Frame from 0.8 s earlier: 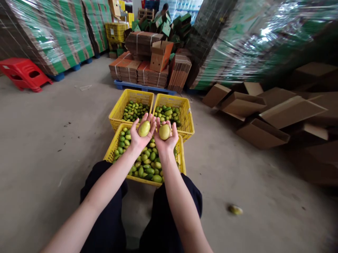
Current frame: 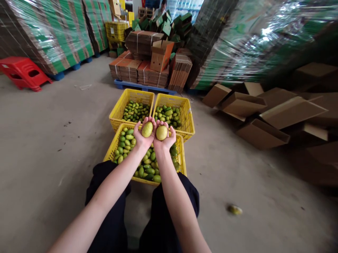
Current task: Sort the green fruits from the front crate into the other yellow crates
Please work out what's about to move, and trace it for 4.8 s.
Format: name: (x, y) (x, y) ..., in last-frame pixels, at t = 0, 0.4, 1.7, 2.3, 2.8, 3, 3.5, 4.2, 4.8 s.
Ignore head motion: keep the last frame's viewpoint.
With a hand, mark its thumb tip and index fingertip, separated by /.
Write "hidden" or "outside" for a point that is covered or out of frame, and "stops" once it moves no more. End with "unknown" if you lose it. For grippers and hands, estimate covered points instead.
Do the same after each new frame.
yellow-green oval fruit: (147, 129) (144, 126) (143, 128) (152, 127) (151, 123) (148, 123) (151, 126) (145, 116) (145, 131)
plump yellow-green fruit: (162, 133) (164, 132) (164, 127) (164, 126) (169, 125) (167, 127) (165, 124) (164, 127) (162, 132)
left hand: (141, 121)/(145, 118) (138, 119)/(142, 115) (136, 121)/(146, 119) (156, 134)/(155, 120) (152, 123)/(150, 118) (145, 118)/(151, 123) (154, 131)/(151, 120) (141, 118)/(145, 112) (144, 121)/(152, 123)
right hand: (169, 126)/(167, 124) (170, 128)/(170, 124) (169, 124)/(166, 120) (158, 132)/(168, 121) (170, 124)/(172, 118) (172, 121)/(167, 122) (166, 124)/(168, 121) (171, 124)/(165, 122) (169, 119)/(162, 126)

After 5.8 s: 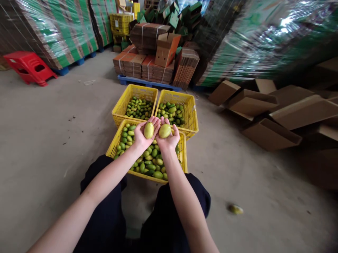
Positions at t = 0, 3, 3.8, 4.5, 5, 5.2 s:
plump yellow-green fruit: (165, 131) (169, 113) hidden hidden hidden hidden
left hand: (147, 122)/(152, 115) (127, 150)/(127, 145) (130, 149)/(130, 143) (144, 153)/(150, 148) (135, 149)/(136, 145) (134, 149)/(136, 145)
right hand: (172, 124)/(167, 120) (183, 119)/(182, 119) (152, 158)/(154, 150) (144, 152)/(142, 152) (161, 138)/(163, 141) (159, 137)/(161, 139)

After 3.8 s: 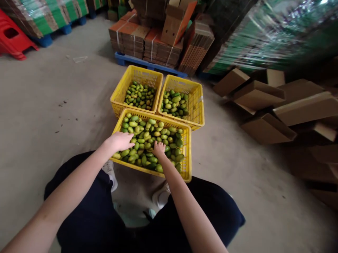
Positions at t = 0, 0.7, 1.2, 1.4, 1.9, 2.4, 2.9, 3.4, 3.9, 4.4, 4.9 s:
elongated green fruit: hidden hidden hidden hidden (152, 131) (172, 129) (168, 130) (169, 133) (167, 132) (167, 123) (163, 127)
small green fruit: hidden hidden hidden hidden (169, 128) (187, 132) (178, 138) (184, 136) (181, 133) (180, 132) (175, 138)
left hand: (134, 144)/(133, 136) (151, 150)/(158, 145) (140, 145)/(141, 140) (139, 145)/(140, 140) (154, 135)/(156, 128) (176, 139)/(173, 124) (171, 134)/(176, 124) (172, 139)/(177, 129) (171, 137)/(177, 127) (173, 132)/(165, 118) (174, 131)/(172, 123)
right hand: (154, 150)/(156, 142) (151, 150)/(148, 149) (165, 130)/(167, 133) (163, 129)/(165, 131) (170, 125)/(173, 130) (191, 132)/(184, 131) (174, 148)/(183, 135) (177, 143)/(189, 133) (177, 141)/(183, 129) (183, 135)/(178, 130) (177, 142)/(172, 134)

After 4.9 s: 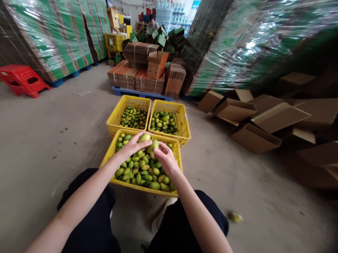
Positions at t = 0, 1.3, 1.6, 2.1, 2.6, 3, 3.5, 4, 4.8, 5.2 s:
elongated green fruit: (144, 138) (142, 132) (147, 132) (149, 134) (142, 138) (143, 139) (147, 137) (161, 138) (160, 137) (156, 142)
small green fruit: (153, 145) (156, 135) (158, 134) (159, 135) (157, 141) (152, 138) (147, 134) (142, 130) (150, 135) (145, 141)
left hand: (151, 140)/(153, 135) (142, 129)/(142, 124) (151, 140)/(149, 127) (146, 133)/(148, 126) (147, 131)/(146, 133) (142, 131)/(148, 129) (144, 135)/(149, 132) (143, 126)/(144, 124) (156, 140)/(153, 131) (147, 134)/(148, 142)
right hand: (153, 148)/(152, 143) (151, 139)/(157, 133) (153, 141)/(163, 134) (157, 138)/(160, 130) (157, 136)/(156, 139) (151, 135)/(150, 131) (141, 139)/(148, 132) (160, 141)/(159, 133) (159, 140)/(163, 131) (158, 133)/(152, 142)

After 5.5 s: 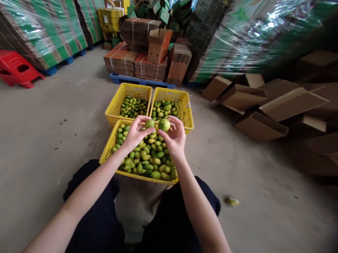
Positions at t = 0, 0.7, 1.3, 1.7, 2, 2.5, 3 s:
elongated green fruit: (164, 125) (163, 124) (164, 133) (160, 138) (160, 140) (162, 139) (157, 137)
small green fruit: (150, 124) (145, 120) (139, 128) (143, 132) (140, 132) stops
left hand: (155, 127)/(149, 121) (141, 117)/(144, 117) (143, 118)/(145, 119) (147, 121)/(146, 125) (146, 122)/(146, 121) (140, 122)/(140, 119) (137, 125)/(140, 122)
right hand: (158, 131)/(167, 119) (166, 125)/(164, 122) (168, 122)/(163, 128) (161, 126)/(157, 131) (158, 126)/(157, 131) (162, 127)/(160, 130) (158, 133)/(155, 131)

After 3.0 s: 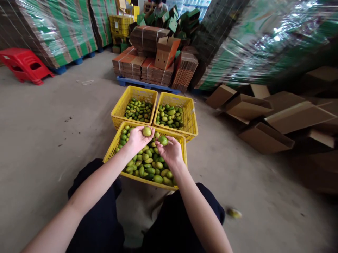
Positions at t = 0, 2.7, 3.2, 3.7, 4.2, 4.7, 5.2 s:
yellow fruit: hidden hidden hidden hidden (138, 136) (131, 135) (128, 132)
left hand: (144, 127)/(148, 125) (132, 155)/(134, 149) (122, 145)/(124, 147) (118, 140)/(118, 140) (140, 142)/(140, 131) (133, 138)/(130, 130) (130, 136)/(127, 129)
right hand: (164, 137)/(162, 135) (167, 163)/(168, 149) (155, 151)/(156, 150) (151, 147)/(157, 145) (136, 133)/(137, 134) (144, 157)/(141, 154) (138, 157)/(137, 154)

